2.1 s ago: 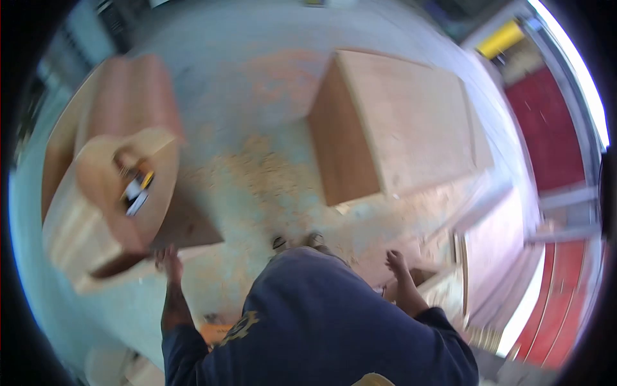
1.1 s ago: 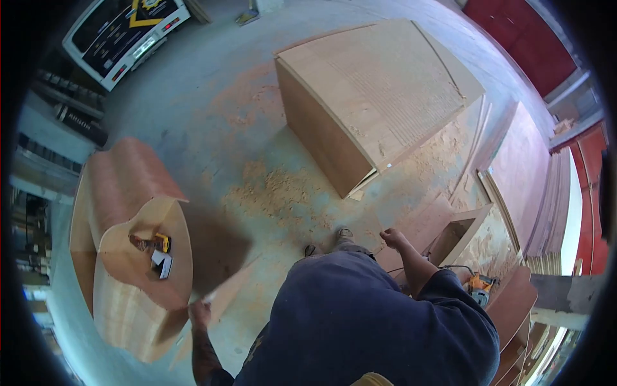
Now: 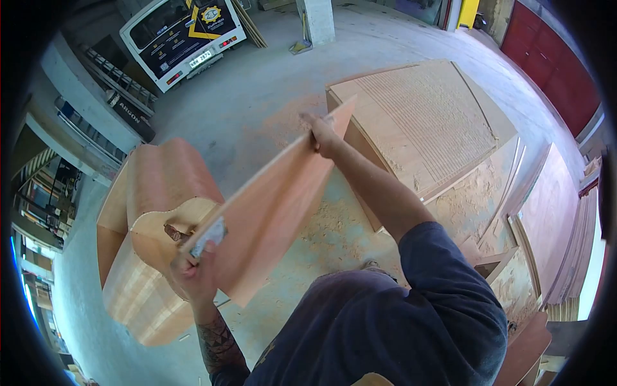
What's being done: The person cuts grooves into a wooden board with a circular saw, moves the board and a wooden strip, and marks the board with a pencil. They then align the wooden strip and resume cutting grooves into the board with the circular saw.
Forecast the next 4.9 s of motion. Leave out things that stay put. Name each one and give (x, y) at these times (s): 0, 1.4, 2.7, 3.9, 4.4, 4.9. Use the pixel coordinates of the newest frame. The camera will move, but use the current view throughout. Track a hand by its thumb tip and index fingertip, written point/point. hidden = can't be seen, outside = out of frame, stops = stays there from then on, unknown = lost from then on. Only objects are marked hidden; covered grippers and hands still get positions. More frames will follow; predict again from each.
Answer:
plywood board: (270, 207) (258, 109) (343, 56) (363, 144) (410, 126) (427, 114)
left hand: (202, 247)/(198, 243) (133, 176)/(123, 162) unknown
right hand: (306, 116)/(312, 127) (383, 12)/(376, 20) (454, 80)/(430, 76) (429, 180)/(424, 185) (467, 162)/(465, 168) (483, 141)/(480, 146)

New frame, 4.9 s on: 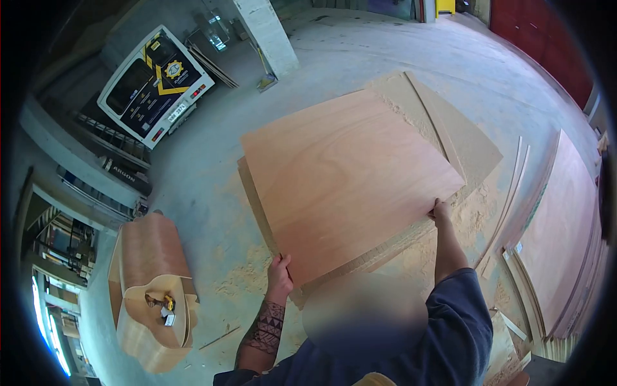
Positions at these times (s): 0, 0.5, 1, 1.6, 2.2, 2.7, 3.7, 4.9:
plywood board: (342, 179) (332, 219) (332, 199) (340, 194) (351, 196) (358, 183) stops
long wooden strip: (433, 120) (433, 120) (433, 120) (433, 120) (433, 120) (436, 122) (399, 143) (406, 148)
left hand: (286, 255)/(288, 249) (280, 302)/(280, 299) (282, 280)/(278, 279) (301, 282)/(279, 282) (296, 298)/(284, 300) (402, 315)/(402, 315) (420, 297)/(420, 298) (390, 298)/(386, 297)
right hand: (436, 195)/(431, 204) (421, 252)/(416, 257) (417, 226)/(411, 233) (419, 221)/(414, 228) (425, 223)/(424, 231) (454, 173)/(458, 166) (445, 196)/(444, 179) (446, 209)/(450, 186)

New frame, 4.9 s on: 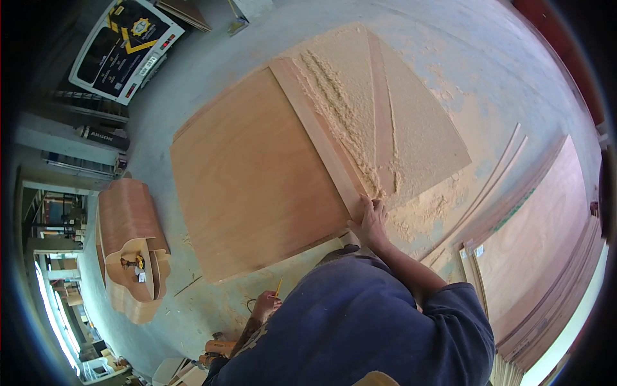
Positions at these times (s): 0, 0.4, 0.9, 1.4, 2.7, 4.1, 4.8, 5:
long wooden strip: (318, 137) (323, 142) (321, 139) (318, 138) (317, 137) (308, 130) (294, 104) (296, 105)
yellow pencil: (278, 289) (283, 288) (282, 283) (284, 277) (283, 275) (242, 154) (260, 69) (264, 70)
left hand: (277, 297)/(277, 293) (281, 300)/(280, 293) (282, 293)/(280, 289) (286, 290)/(283, 285) (283, 287)/(283, 283) (242, 163)/(248, 163) (263, 64)/(265, 70) (266, 67)/(268, 68)
right hand: (353, 222)/(366, 196) (360, 232)/(369, 210) (360, 231)/(366, 212) (358, 233)/(365, 211) (358, 230)/(366, 209) (338, 178)/(324, 154) (332, 171)/(324, 153) (330, 174)/(325, 154)

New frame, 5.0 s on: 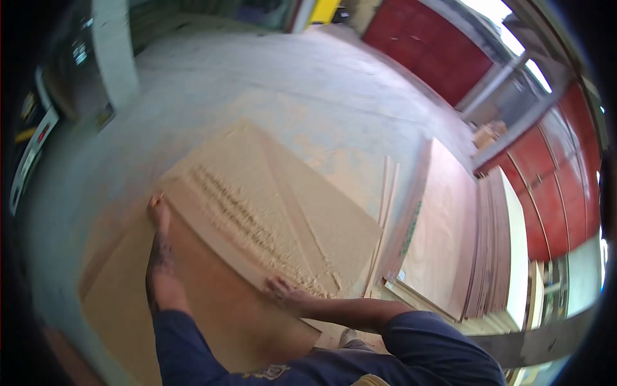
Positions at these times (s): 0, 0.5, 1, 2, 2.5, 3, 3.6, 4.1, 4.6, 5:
long wooden strip: (228, 253) (234, 257) (248, 269) (316, 254) (311, 244) stops
yellow pencil: (157, 198) (220, 272) (318, 345) hidden hidden hidden hidden hidden hidden hidden
left hand: (159, 194)/(160, 194) (218, 263)/(220, 262) (322, 343)/(321, 340) outside (352, 382)/(348, 380) unknown
right hand: (282, 305)/(266, 288) (287, 299)/(263, 287) (276, 309)/(261, 282) (350, 282)/(349, 265) (326, 269)/(326, 252) (426, 325)/(335, 358) unknown

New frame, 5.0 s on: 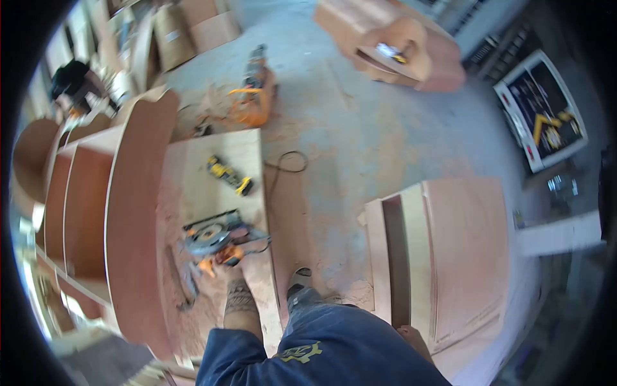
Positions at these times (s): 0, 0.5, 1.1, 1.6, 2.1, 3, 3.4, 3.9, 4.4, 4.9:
orange and grey circular saw: (218, 243) (235, 252) (411, 310) (439, 330) (443, 325) (448, 323) (452, 322) (457, 320) (463, 316) (470, 309)
left hand: (213, 254)/(217, 254) (232, 254)/(228, 246) (415, 322)/(415, 316) (452, 335)/(451, 334) (460, 327)/(455, 328) (464, 325)/(460, 325) (467, 323)/(463, 323) (471, 322)/(466, 323) (478, 315)/(474, 315) (486, 308)/(482, 309)
right hand: (396, 331)/(399, 330) (383, 344)/(383, 345) (372, 367)/(368, 366) outside (336, 377)/(329, 375) (339, 378)/(333, 376) (361, 379)/(359, 378) (430, 344)/(434, 336) stops

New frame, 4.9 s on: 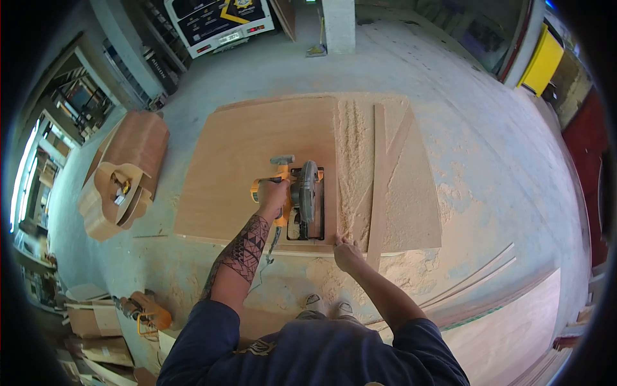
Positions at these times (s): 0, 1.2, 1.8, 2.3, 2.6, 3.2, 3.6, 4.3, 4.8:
orange and grey circular saw: (297, 198) (304, 143) (302, 132) (304, 116) (305, 107) (306, 95) (306, 91) (287, 130) (284, 219)
left hand: (289, 180)/(286, 189) (293, 128)/(291, 132) (293, 118)/(291, 122) (296, 101)/(294, 105) (297, 91)/(295, 95) (300, 79)/(297, 84) (298, 75)/(297, 78) (267, 127)/(269, 128) (261, 215)/(262, 215)
right hand: (339, 251)/(337, 242) (339, 254)/(338, 238) (324, 193)/(337, 179) unknown

